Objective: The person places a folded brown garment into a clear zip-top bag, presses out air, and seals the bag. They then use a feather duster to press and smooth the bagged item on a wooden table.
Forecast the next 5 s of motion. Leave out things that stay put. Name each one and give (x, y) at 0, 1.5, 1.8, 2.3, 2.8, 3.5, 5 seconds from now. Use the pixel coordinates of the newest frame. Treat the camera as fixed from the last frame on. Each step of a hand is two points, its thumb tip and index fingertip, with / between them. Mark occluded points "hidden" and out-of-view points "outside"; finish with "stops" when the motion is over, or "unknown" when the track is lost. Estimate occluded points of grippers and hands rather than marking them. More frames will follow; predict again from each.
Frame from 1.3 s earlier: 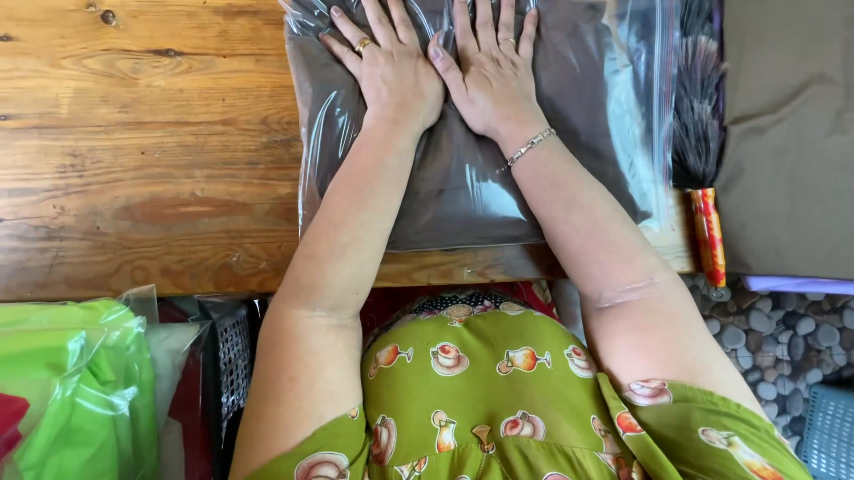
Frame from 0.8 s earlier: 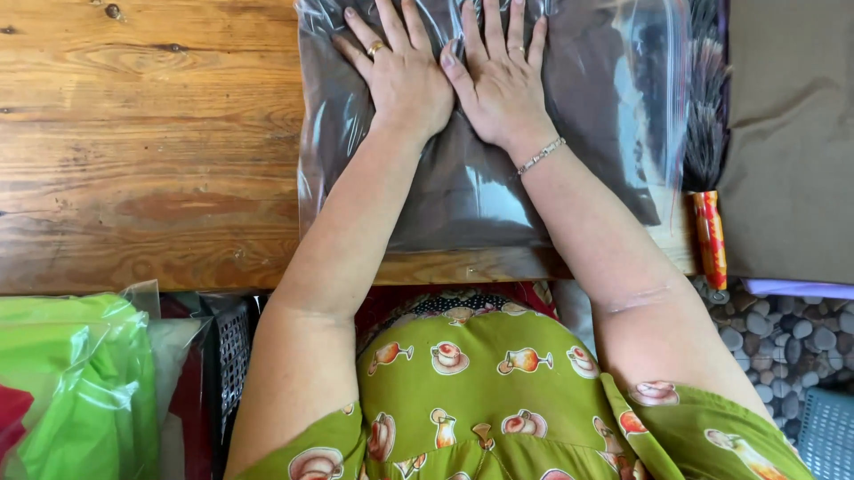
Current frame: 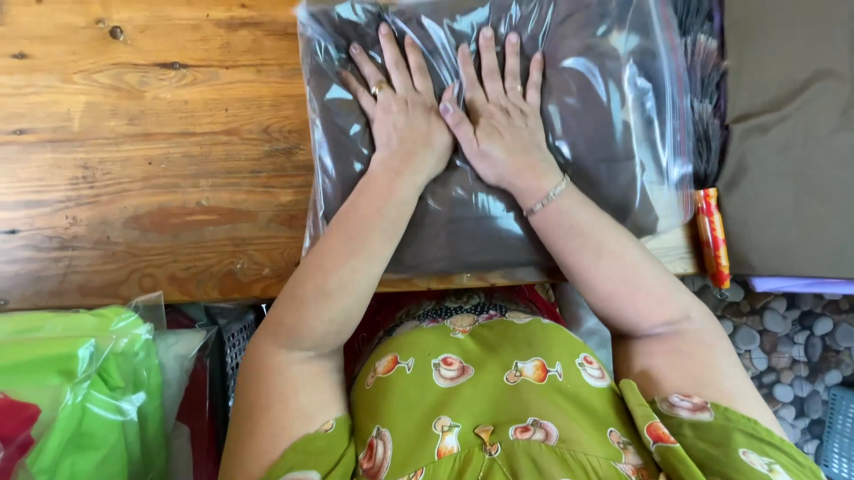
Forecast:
clear zip-top bag with folded brown garment: (491, 133) (458, 113) (442, 110) (443, 115) (430, 119) (425, 112) (419, 113)
left hand: (449, 77)/(404, 30) (565, 108)/(553, 16) (568, 104)/(547, 12) (619, 200)/(612, 73) (618, 182)/(604, 75) (591, 149)/(597, 85) (585, 152)/(571, 65)
right hand: (446, 97)/(462, 37) (656, 194)/(601, 183) (608, 204)/(569, 156) (595, 276)/(577, 232) (565, 232)/(565, 218) (603, 209)/(550, 193) (624, 52)/outside

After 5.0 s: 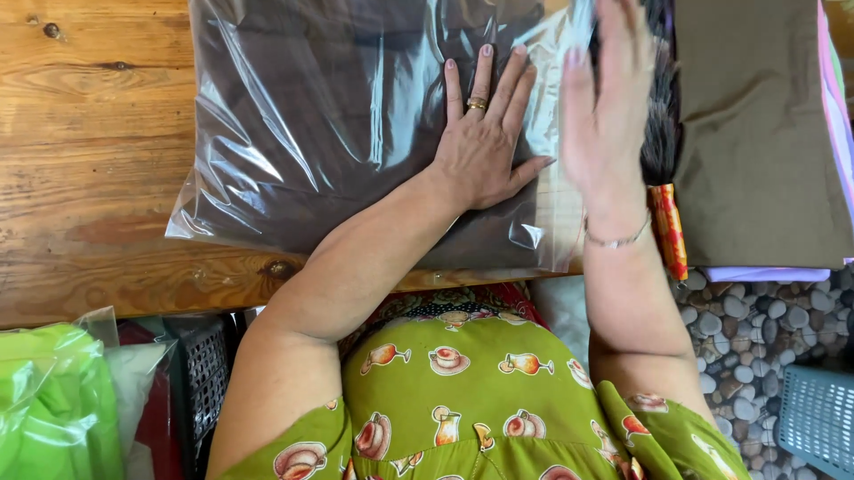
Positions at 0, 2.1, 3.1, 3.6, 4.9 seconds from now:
clear zip-top bag with folded brown garment: (387, 117) (402, 153) stops
left hand: (551, 155)/(535, 71) (359, 26)/outside (360, 26)/outside (360, 28)/outside (359, 27)/outside
right hand: (581, 57)/outside (436, 37)/outside (431, 29)/outside (433, 31)/outside (446, 23)/(455, 1)

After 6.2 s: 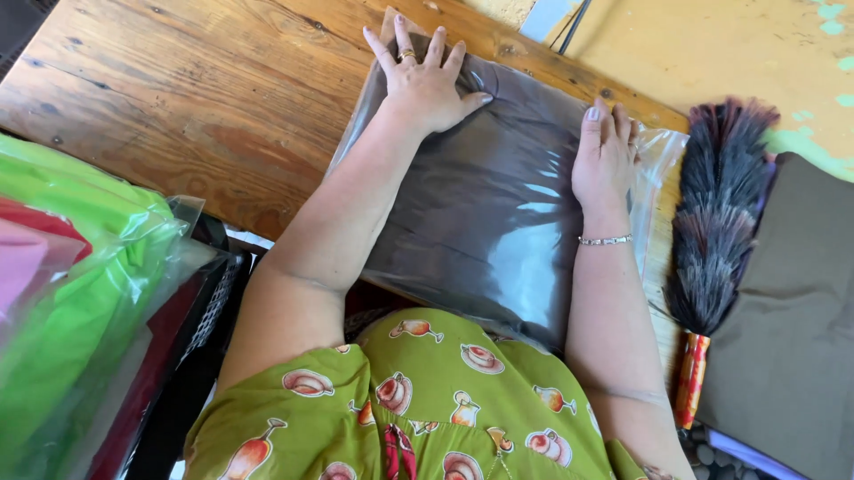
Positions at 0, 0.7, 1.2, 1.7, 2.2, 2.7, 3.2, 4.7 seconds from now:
left hand: (493, 92)/(462, 39) (517, 172)/(516, 116) (513, 178)/(509, 124) (507, 177)/(508, 123) (444, 150)/(428, 85) (489, 241)/(488, 175) (434, 208)/(419, 146) (521, 124)/(503, 73)
right hand: (595, 113)/(599, 98) (599, 113)/(612, 97) (620, 109)/(640, 91) (470, 232)/(507, 179) (499, 239)/(518, 183) (509, 233)/(540, 182) (516, 236)/(540, 186) (515, 142)/(553, 103)

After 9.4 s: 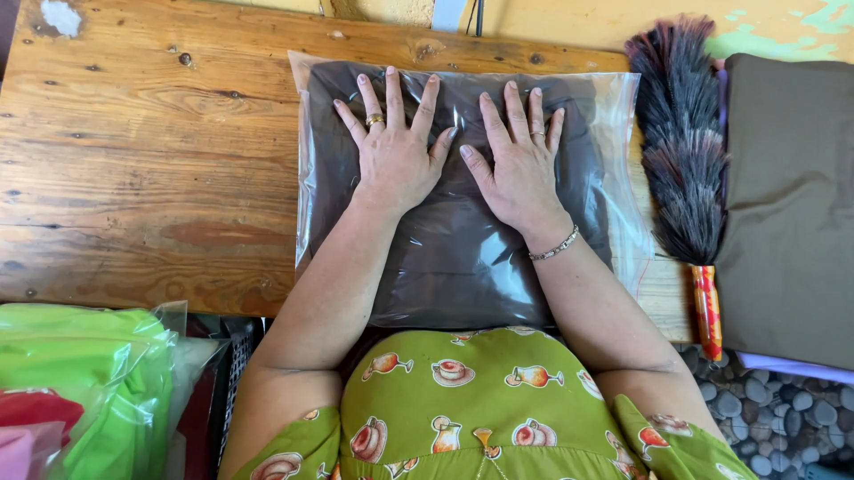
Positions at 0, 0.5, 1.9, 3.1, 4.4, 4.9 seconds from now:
clear zip-top bag with folded brown garment: (467, 197) (468, 195) (475, 191) (477, 177) (479, 192) (478, 193)
left hand: (452, 130)/(435, 77) (451, 129)/(430, 78) (457, 135)/(439, 87) (460, 109)/(444, 61) (467, 135)/(452, 84) (468, 138)/(452, 87)
right hand: (466, 147)/(484, 96) (469, 146)/(484, 96) (460, 155)/(481, 101) (460, 127)/(487, 75) (465, 151)/(493, 99) (466, 154)/(494, 103)

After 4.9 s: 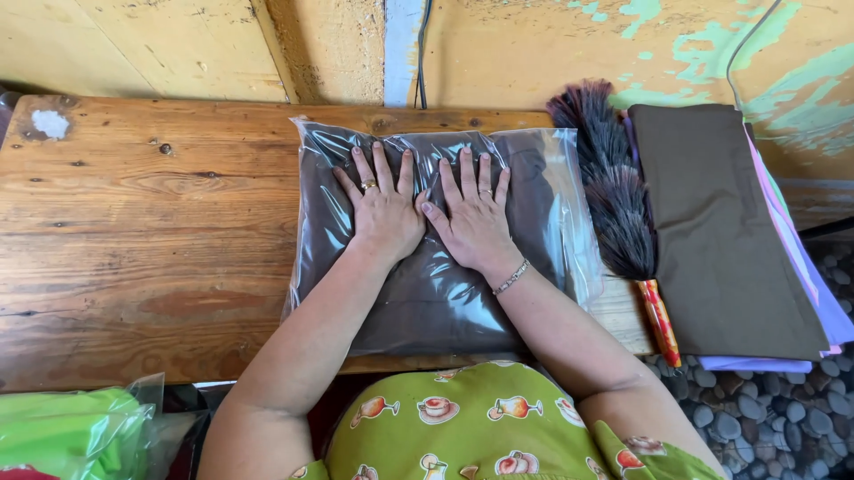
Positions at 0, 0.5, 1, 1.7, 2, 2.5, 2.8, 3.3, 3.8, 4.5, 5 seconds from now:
clear zip-top bag with folded brown garment: (440, 240) (444, 231) (441, 233) (443, 221) (444, 222) (444, 226) (445, 220) (412, 240) (412, 234) (411, 230) (411, 239)
left hand: (425, 193)/(406, 154) (425, 184)/(404, 145) (425, 187)/(405, 148) (420, 165)/(401, 129) (423, 176)/(403, 138) (422, 176)/(402, 139) (421, 174)/(398, 133) (427, 205)/(400, 146) (488, 193)/(473, 140) (501, 215)/(483, 155) (527, 240)/(517, 165)
right hand: (424, 207)/(443, 163) (423, 199)/(444, 154) (424, 203)/(443, 158) (418, 180)/(440, 136) (421, 194)/(441, 147) (422, 193)/(441, 148) (451, 186)/(467, 140) (560, 169)/(533, 189) (593, 171)/(513, 192) (560, 167)/(510, 193) (572, 162)/(523, 148)

